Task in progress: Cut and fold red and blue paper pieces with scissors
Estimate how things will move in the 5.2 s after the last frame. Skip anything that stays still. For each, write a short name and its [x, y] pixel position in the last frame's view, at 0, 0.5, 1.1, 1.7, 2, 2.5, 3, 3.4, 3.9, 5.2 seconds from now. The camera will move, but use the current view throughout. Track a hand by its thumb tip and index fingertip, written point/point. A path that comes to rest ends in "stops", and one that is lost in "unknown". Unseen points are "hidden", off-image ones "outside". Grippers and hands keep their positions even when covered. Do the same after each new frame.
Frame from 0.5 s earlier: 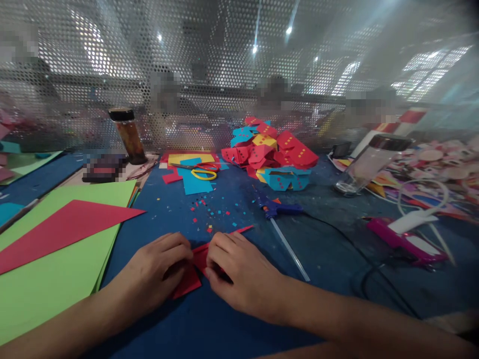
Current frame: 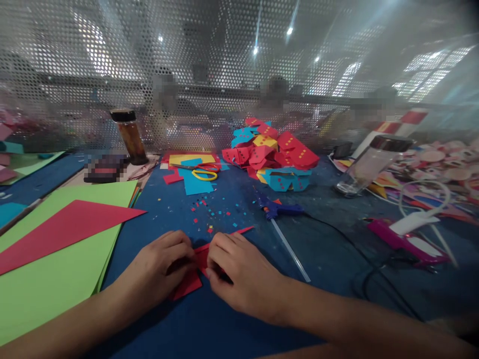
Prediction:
right hand: [213, 269]/[212, 272] [208, 267]/[211, 271] [211, 267]/[211, 270] [211, 266]/[212, 271] [212, 267]/[212, 270] [210, 268]/[211, 270] [210, 269]/[212, 270] [209, 268]/[212, 270] [206, 270]/[202, 269] [216, 281]/[210, 283]

